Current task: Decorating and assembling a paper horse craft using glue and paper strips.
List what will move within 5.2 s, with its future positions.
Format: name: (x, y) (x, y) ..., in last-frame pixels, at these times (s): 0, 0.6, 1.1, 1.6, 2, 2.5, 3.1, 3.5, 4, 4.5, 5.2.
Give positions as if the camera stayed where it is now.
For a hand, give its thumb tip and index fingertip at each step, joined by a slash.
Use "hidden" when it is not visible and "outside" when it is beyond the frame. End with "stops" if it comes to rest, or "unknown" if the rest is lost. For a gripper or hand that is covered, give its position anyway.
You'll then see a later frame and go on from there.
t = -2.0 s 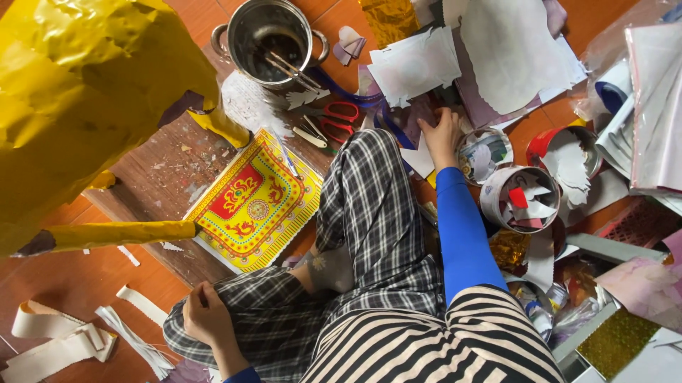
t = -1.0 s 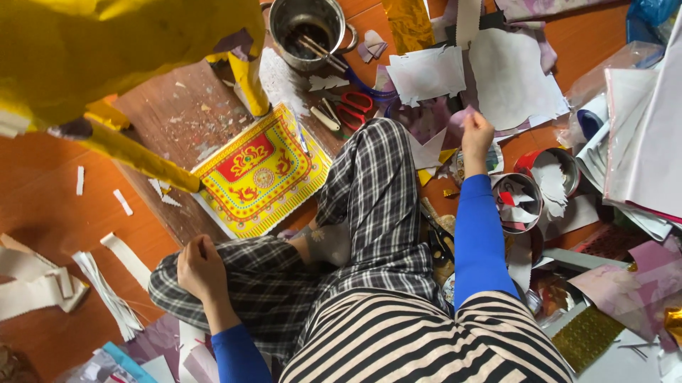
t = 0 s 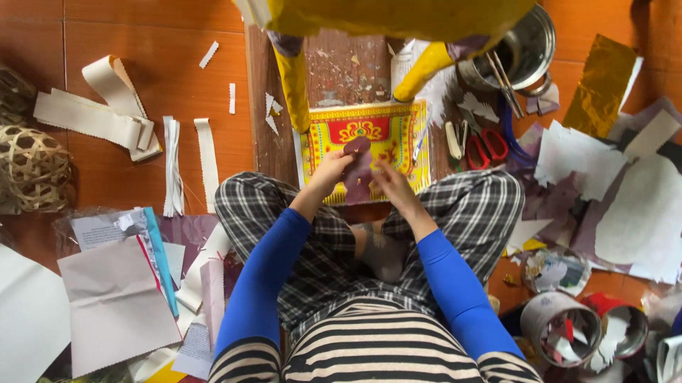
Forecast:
purple paper cutout: (358, 170) (364, 156) (362, 159) (362, 161) (359, 151) (364, 149) (364, 149) (364, 149) (364, 154) (425, 145) (406, 20)
yellow and red printed saddle sheet: (362, 152) (362, 152) (362, 152) (362, 152) (362, 152) (362, 152) (362, 144) (358, 147) (365, 146) (427, 139) (402, 20)
left hand: (355, 155)/(363, 154) (360, 147)/(358, 125) (368, 155)/(362, 124) (361, 146)/(362, 125) (361, 188)/(361, 164) (312, 186)/(312, 182) (323, 182)/(320, 175) (323, 181)/(319, 175) (324, 167)/(321, 149) (323, 115)/(322, 104) outside
right hand: (374, 172)/(375, 158) (368, 175)/(369, 170) (371, 179)/(373, 165) (369, 189)/(366, 183) (375, 133)/(362, 115) (449, 114)/(444, 102) (424, 132)/(424, 127) (402, 119)/(414, 96) (391, 131)/(392, 116) (554, 110)/(553, 97) outside

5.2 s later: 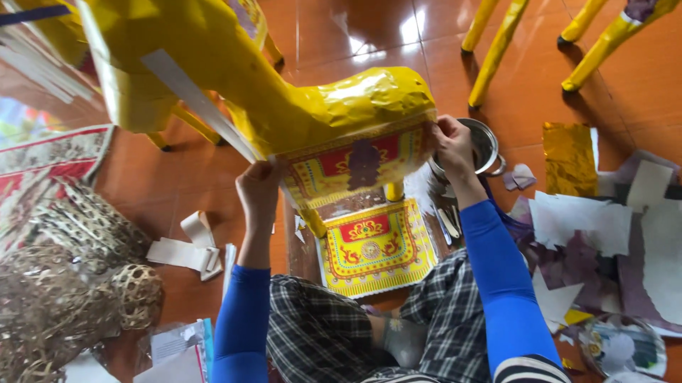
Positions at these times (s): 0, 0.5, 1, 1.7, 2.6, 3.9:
purple paper cutout: (362, 164) (364, 169) (368, 176) (369, 176) (395, 170) (395, 170)
yellow and red printed saddle sheet: (359, 164) (362, 169) (363, 166) (365, 167) (384, 171) (384, 171)
left hand: (281, 163)/(282, 166) (288, 163)/(275, 170) (390, 106)/(360, 84) (386, 106)/(358, 88) (353, 102)/(335, 56) (260, 237)/(247, 207)
right hand: (430, 121)/(425, 125) (424, 122)/(424, 128) (426, 121)/(427, 118) (429, 112)/(429, 112) (406, 241)/(401, 241) (396, 251)/(398, 248)

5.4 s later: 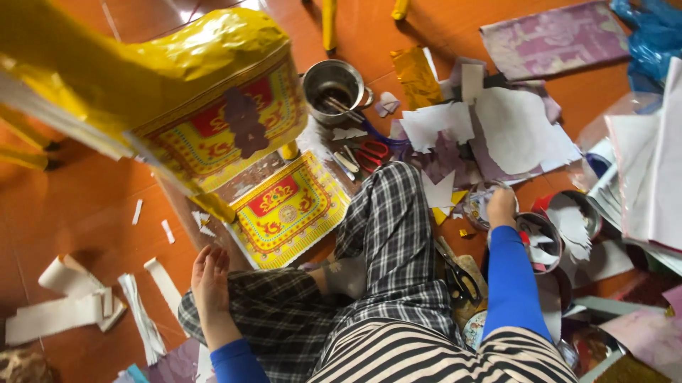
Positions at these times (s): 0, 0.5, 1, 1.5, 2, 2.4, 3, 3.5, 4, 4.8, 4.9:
colorful paper eye decal: hidden (487, 207) (362, 125) (339, 120) (317, 116) (241, 203) (182, 237) outside outside hidden hidden
left hand: (208, 257)/(208, 247) (211, 256)/(213, 246) (220, 250)/(222, 239) (218, 250)/(226, 239) (218, 231)/(218, 224) (249, 223)/(230, 212) (200, 223)/(184, 227) (45, 162)/outside (17, 142)/outside outside outside
right hand: (497, 192)/(496, 190) (497, 197)/(497, 195) (370, 116)/(367, 109) (316, 105)/(313, 91) (317, 112)/(321, 109) (256, 182)/(252, 180) (211, 220)/(193, 216) (15, 110)/(18, 95) (17, 85)/(23, 60) (323, 187)/(321, 188) (324, 194)/(321, 195)

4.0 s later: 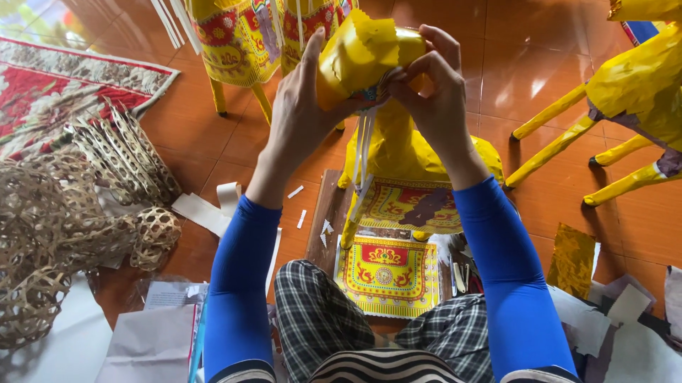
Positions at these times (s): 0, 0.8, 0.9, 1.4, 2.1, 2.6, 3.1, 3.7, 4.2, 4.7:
colorful paper eye decal: (371, 97) hidden hidden hidden hidden hidden hidden (410, 66) stops
pink fringed paper strip with white back: hidden hidden hidden (236, 329) (334, 290) (390, 284) (412, 253) (391, 280) (377, 273) (370, 278)
folded pink paper strips with pale backs: (229, 357) (229, 357) (229, 357) (232, 338) (338, 300) (183, 345) outside stops
thin wooden glue stick: (494, 221) (494, 221) (494, 221) (494, 221) (494, 221) (494, 221) (494, 221) (497, 221) (501, 220) (483, 276)
left hand: (363, 103)/(314, 31) (208, 305)/(198, 301) (208, 326)/(203, 326) (231, 331)/(227, 330) (328, 278)/(328, 271) (183, 332)/(190, 340) (313, 281)/(305, 269) (380, 295)/(383, 294) (379, 296)/(379, 287) (375, 300)/(375, 292)
right hand: (390, 82)/(406, 75) (435, 260)/(432, 260) (429, 267)/(425, 265) (397, 266)/(394, 263) (335, 268)/(337, 264) (415, 257)/(414, 257) (416, 253)/(418, 249) (482, 251)/(485, 247) (503, 241)/(505, 241) (507, 306)/(497, 302)

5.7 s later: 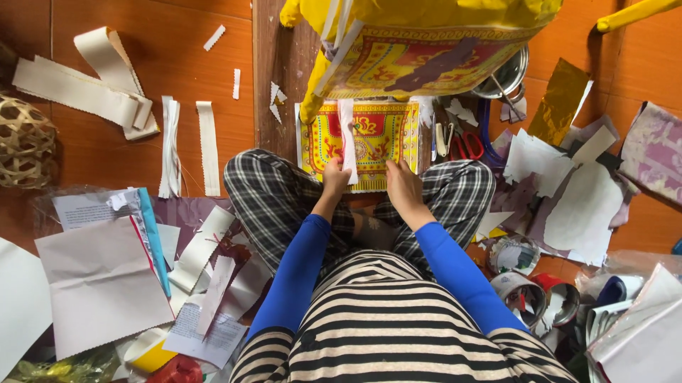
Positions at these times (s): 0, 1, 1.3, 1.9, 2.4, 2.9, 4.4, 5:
thin wooden glue stick: (371, 147) (382, 201) (421, 156) (492, 72) (411, 161) (353, 139) (355, 163) (352, 154)
right hand: (388, 170)/(388, 160) (406, 224)/(403, 218) (432, 215)/(428, 214) (487, 92)/(486, 92) (424, 184)/(420, 167) (373, 164)/(368, 153) (375, 189)/(371, 175) (373, 184)/(368, 171)

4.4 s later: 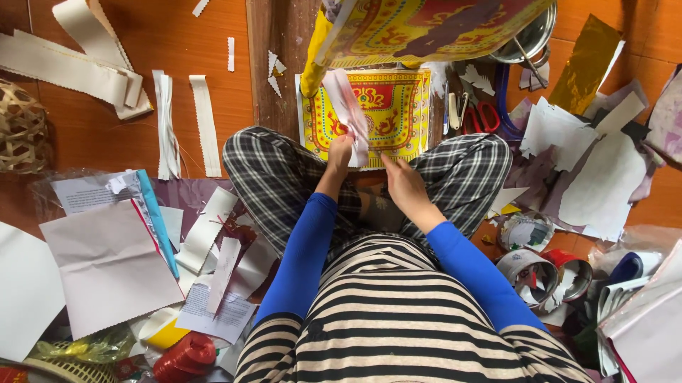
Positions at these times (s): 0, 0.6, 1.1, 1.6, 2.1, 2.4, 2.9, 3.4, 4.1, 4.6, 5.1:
pink fringed paper strip with white back: (347, 115) (346, 115) (346, 112) (345, 111) (350, 118) (365, 121) (437, 124) (537, 167) hidden hidden hidden
thin wooden glue stick: (365, 141) (363, 133) (378, 176) (425, 155) (558, 47) stops
left hand: (352, 136)/(359, 140) (352, 139)/(361, 130) (346, 130)/(354, 126) (345, 128)/(355, 123) (351, 134)/(364, 132) (339, 139)/(359, 142) (343, 123)/(352, 115) (332, 195)/(309, 165) unknown
right hand: (387, 170)/(382, 154) (385, 164)/(379, 150) (406, 204)/(396, 186) (446, 186)/(438, 168) (433, 135)/(427, 108) (391, 147)/(390, 139) (547, 150)/(546, 144) outside unknown

